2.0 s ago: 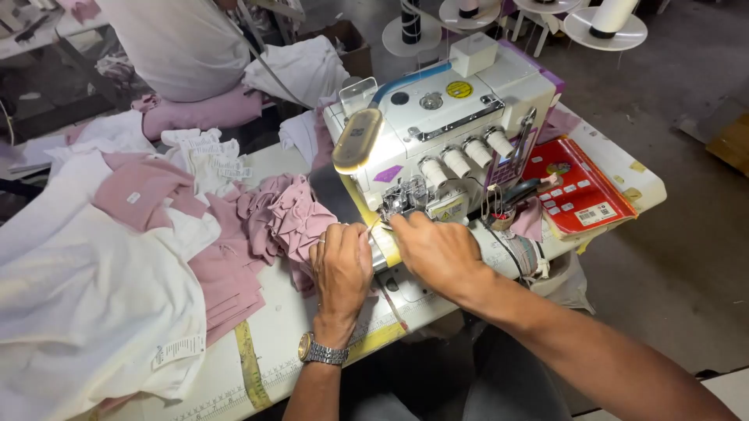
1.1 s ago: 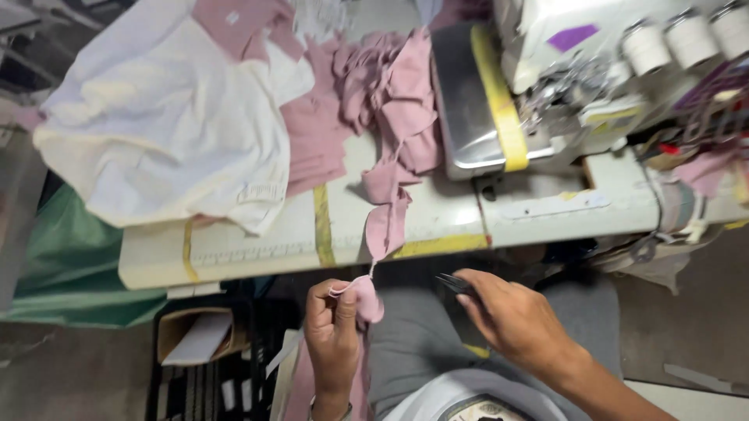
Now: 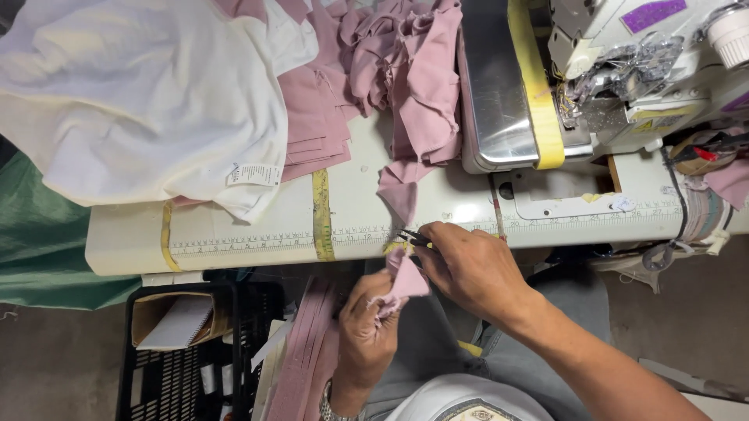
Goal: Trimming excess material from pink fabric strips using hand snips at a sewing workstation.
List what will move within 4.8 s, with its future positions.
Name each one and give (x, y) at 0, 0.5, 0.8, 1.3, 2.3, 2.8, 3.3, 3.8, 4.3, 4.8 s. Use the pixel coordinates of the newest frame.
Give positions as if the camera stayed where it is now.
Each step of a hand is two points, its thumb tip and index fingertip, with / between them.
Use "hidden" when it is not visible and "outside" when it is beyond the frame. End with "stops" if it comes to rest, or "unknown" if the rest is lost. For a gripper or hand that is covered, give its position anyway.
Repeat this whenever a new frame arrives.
black thread snips: (417, 240) (460, 244) (426, 249) (434, 256) (442, 240) (435, 277) (435, 268) (477, 237) (466, 241) (504, 214)
bunch of pink fabric strips: (401, 284) (393, 250) (390, 280) (415, 253) (399, 278) (413, 274) (404, 300) (428, 275) (403, 310) (381, 320)
left hand: (404, 299)/(402, 285) (384, 267)/(399, 243) (396, 286)/(400, 277) (418, 256)/(432, 237) (402, 284)/(409, 267) (418, 286)/(437, 257) (385, 331)/(418, 307) (416, 300)/(426, 283) (388, 341)/(409, 318) (445, 337)/(445, 294)
right hand: (420, 251)/(429, 239) (459, 254)/(455, 247) (426, 262)/(437, 253) (437, 268)/(444, 267) (445, 252)/(454, 240) (439, 286)/(442, 278) (434, 276)/(443, 268) (476, 248)/(488, 234) (466, 248)/(473, 246) (500, 225)/(508, 211)

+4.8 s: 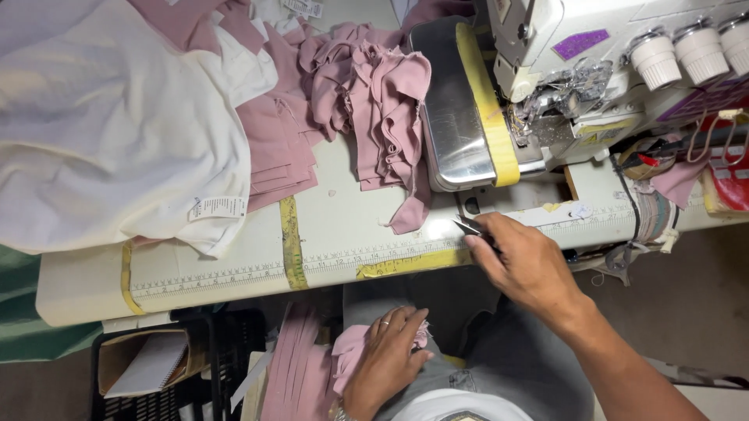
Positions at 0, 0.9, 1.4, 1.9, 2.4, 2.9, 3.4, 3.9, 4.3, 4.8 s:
black thread snips: (474, 229) (400, 280) (431, 267) (413, 264) (414, 243) (421, 265) (405, 282) (406, 260) (406, 297) (397, 270)
bunch of pink fabric strips: (360, 349) (390, 337) (390, 337) (390, 337) (390, 337) (390, 337) (390, 337) (390, 337) (390, 337) hidden
bunch of pink fabric strips: hidden (378, 298) (386, 256) (398, 282) (392, 303) (397, 316) (402, 272) (394, 316) (400, 292) (395, 331)
left hand: (429, 355)/(426, 312) (372, 311)/(373, 307) (383, 277)/(383, 270) (391, 293)/(383, 245) (385, 326)/(393, 290) (385, 338)/(395, 308) (407, 277)/(406, 250) (391, 326)/(399, 305) (411, 298)/(414, 265) (398, 340)/(405, 321)
right hand: (471, 241)/(477, 226) (401, 291)/(411, 278) (431, 274)/(432, 271) (413, 277)/(425, 269) (410, 256)/(427, 245) (421, 278)/(434, 268) (412, 288)/(415, 283) (407, 271)/(419, 259) (414, 302)/(421, 298) (399, 282)/(413, 270)

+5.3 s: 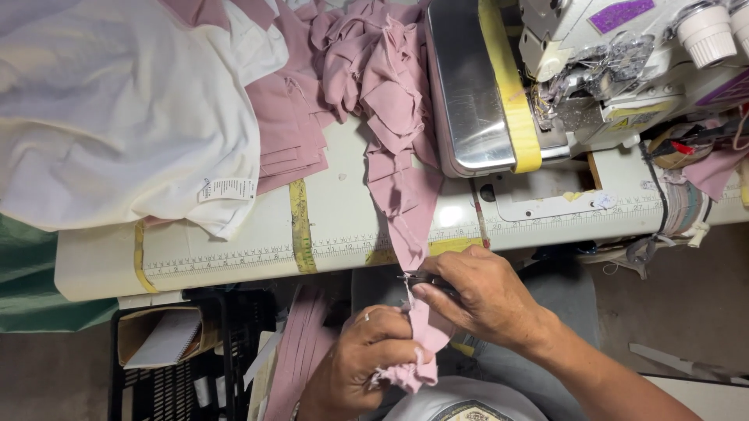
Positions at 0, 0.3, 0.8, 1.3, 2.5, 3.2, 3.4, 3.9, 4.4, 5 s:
black thread snips: (424, 278) (424, 300) (428, 305) (448, 282) (470, 212) (474, 244) (416, 267) (412, 286) (398, 274) (410, 296)
chain of pink fabric strips: (392, 99) (392, 106) (394, 106) (389, 95) (380, 92) (380, 87) (381, 97) (386, 92) (379, 95) (373, 108)
bunch of pink fabric strips: (414, 360) (402, 363) (418, 363) (419, 298) (372, 332) (387, 329) stops
bunch of pink fabric strips: hidden hidden hidden hidden hidden (378, 231) (372, 266) (392, 260) (381, 313) (388, 326)
left hand: (419, 371)/(425, 353) (401, 380)/(413, 364) (423, 389)/(426, 373) (426, 309)/(425, 279) (430, 336)/(429, 301) (385, 260)/(384, 255) (375, 296)/(376, 286) (382, 271)/(385, 268) (380, 332)/(383, 327) (390, 353)/(393, 351)
right hand: (419, 289)/(426, 274) (426, 313)/(436, 297) (427, 317)/(438, 303) (445, 288)/(455, 291) (460, 222)/(475, 214) (474, 257)/(477, 241) (417, 280)/(428, 270) (423, 295)/(420, 287) (403, 286)/(412, 278) (409, 308)/(419, 297)

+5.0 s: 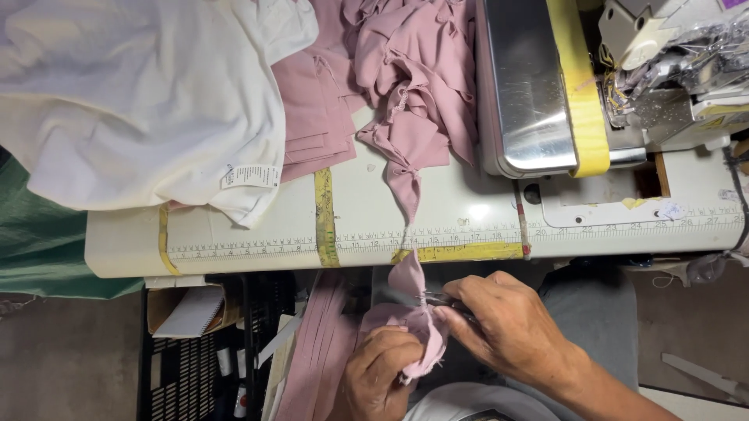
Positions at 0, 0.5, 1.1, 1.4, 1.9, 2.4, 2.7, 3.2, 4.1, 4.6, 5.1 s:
black thread snips: (441, 299) (460, 263) (480, 232) (477, 216) (472, 218) (427, 304) (420, 307) (417, 310) (431, 281) (418, 256) (459, 245)
chain of pink fabric strips: (415, 91) (418, 89) (418, 88) (418, 88) (418, 75) (426, 108) (428, 108) (431, 100) (427, 84) (418, 84) (425, 81)
bunch of pink fabric strips: (424, 345) (409, 300) (378, 343) (397, 333) (414, 370) stops
bunch of pink fabric strips: hidden hidden hidden hidden (410, 180) (384, 340) (403, 331) (409, 314) (412, 273) (406, 303) (404, 277)
left hand: (418, 362)/(421, 358) (395, 309)/(412, 282) (385, 382)/(388, 381) (439, 337)/(442, 321) (432, 208)/(431, 198) (381, 331)/(387, 324) (389, 335)/(393, 323) (411, 316)/(398, 272) (415, 275)/(419, 253) (404, 308)/(415, 298) (397, 301)/(399, 284)
right hand: (440, 313)/(451, 301) (461, 274)/(466, 267) (475, 246)/(494, 243) (478, 228)/(498, 226) (473, 231)/(474, 215) (434, 316)/(440, 303) (426, 316)/(442, 310) (421, 323)/(428, 306) (435, 288)/(444, 290) (421, 268)/(433, 255) (458, 257)/(473, 249)

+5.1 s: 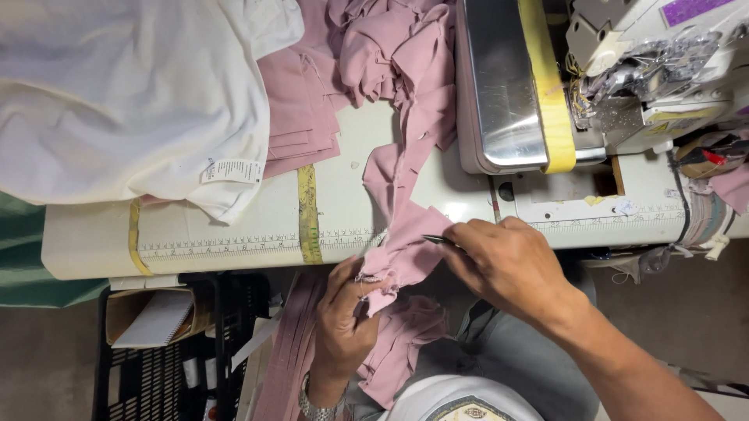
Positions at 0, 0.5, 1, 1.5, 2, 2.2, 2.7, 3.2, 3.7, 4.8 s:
black thread snips: (441, 241) (439, 224) (456, 212) (491, 228) (408, 278) (415, 279) (450, 269) (415, 279) (415, 287) (437, 277)
chain of pink fabric strips: (410, 84) (408, 76) (408, 76) (414, 61) (420, 82) stops
bunch of pink fabric strips: (392, 269) (372, 322) (385, 331) (412, 354) stops
bunch of pink fabric strips: hidden hidden hidden (404, 199) (392, 302) (396, 288) (407, 273) (406, 275) (413, 282) (410, 333)
left hand: (381, 298)/(384, 280) (359, 358)/(357, 335) (440, 369)/(441, 325) (413, 210)/(414, 212) (390, 304)/(394, 302) (398, 298)/(387, 260) (407, 278)/(410, 282) (396, 287)/(412, 268) (403, 290)/(418, 275) (411, 344)/(418, 330)
right hand: (440, 252)/(454, 245) (441, 231)/(455, 240) (454, 226)/(466, 213) (487, 238)/(487, 224) (409, 288)/(423, 282) (416, 292)/(426, 279) (453, 283)/(467, 276) (429, 282)/(442, 280) (427, 292)/(433, 286) (440, 288)/(451, 277)

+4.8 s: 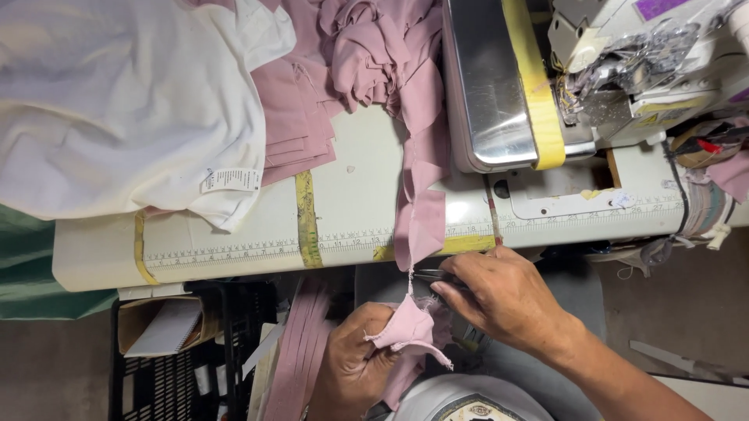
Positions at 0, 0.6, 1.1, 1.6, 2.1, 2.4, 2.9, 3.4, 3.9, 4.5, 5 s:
black thread snips: (435, 276) (459, 251) (423, 262) (442, 238) (398, 267) (433, 234) (385, 213) (457, 225) (479, 277) (447, 243) (372, 274)
chain of pink fabric strips: (405, 82) (405, 76) (390, 71) (382, 72) (371, 69) (374, 67) (376, 78) (376, 78) (373, 66) (359, 92) (346, 98)
bunch of pink fabric strips: (407, 331) (409, 275) (406, 297) (396, 288) (386, 298) (389, 261) (371, 297) (392, 333) (394, 355) stops
left hand: (409, 342)/(415, 329) (398, 284)/(405, 276) (405, 303)/(391, 261) (384, 312)/(402, 272) (404, 294)/(400, 279) (391, 290)/(398, 268) (379, 333)/(375, 301) (427, 351)/(447, 337) (350, 147)/(344, 122) (354, 286)/(356, 277) (362, 309)/(361, 297)
right hand: (438, 287)/(449, 275) (461, 262)/(466, 259) (427, 274)/(438, 262) (443, 252)/(465, 244) (403, 273)/(407, 259) (440, 243)/(448, 253) (391, 220)/(403, 219) (455, 238)/(468, 229) (478, 292)/(480, 274) (449, 259)/(456, 241) (377, 286)/(388, 272)

